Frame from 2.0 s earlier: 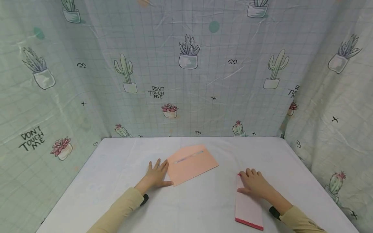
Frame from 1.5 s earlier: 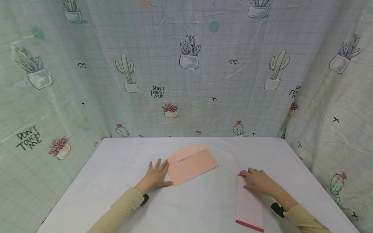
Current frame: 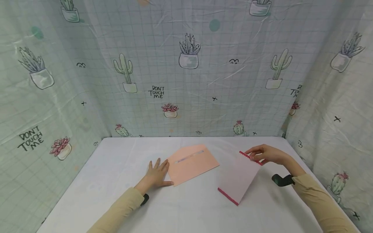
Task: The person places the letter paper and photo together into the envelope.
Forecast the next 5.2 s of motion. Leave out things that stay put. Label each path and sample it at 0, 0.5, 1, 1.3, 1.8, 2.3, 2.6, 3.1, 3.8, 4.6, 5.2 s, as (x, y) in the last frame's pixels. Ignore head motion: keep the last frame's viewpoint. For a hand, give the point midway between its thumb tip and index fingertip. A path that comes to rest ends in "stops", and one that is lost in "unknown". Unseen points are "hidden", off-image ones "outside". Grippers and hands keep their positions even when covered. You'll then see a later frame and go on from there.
folded pale pink letter paper with red edges and photo: (240, 178) (227, 166) (213, 158) (211, 158) (210, 158) (209, 153) (210, 148) (212, 142) (214, 138) (213, 137) (206, 141)
right hand: (248, 157) (241, 153) (229, 150) (226, 149) (227, 152) (225, 146) (227, 142) (227, 139) (231, 136) (230, 133) (222, 134)

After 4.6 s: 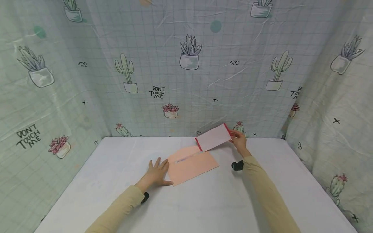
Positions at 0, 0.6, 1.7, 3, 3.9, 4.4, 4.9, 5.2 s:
folded pale pink letter paper with red edges and photo: (213, 138) (206, 141) (194, 149) (187, 154) stops
right hand: (230, 134) (221, 135) (207, 141) (201, 145) (199, 146) (201, 148) stops

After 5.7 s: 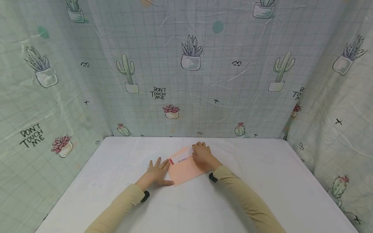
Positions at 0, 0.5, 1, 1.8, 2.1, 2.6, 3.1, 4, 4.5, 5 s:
right hand: (191, 150) (184, 153) (183, 155) (182, 157) (182, 158) (183, 160) (184, 161) (187, 162) stops

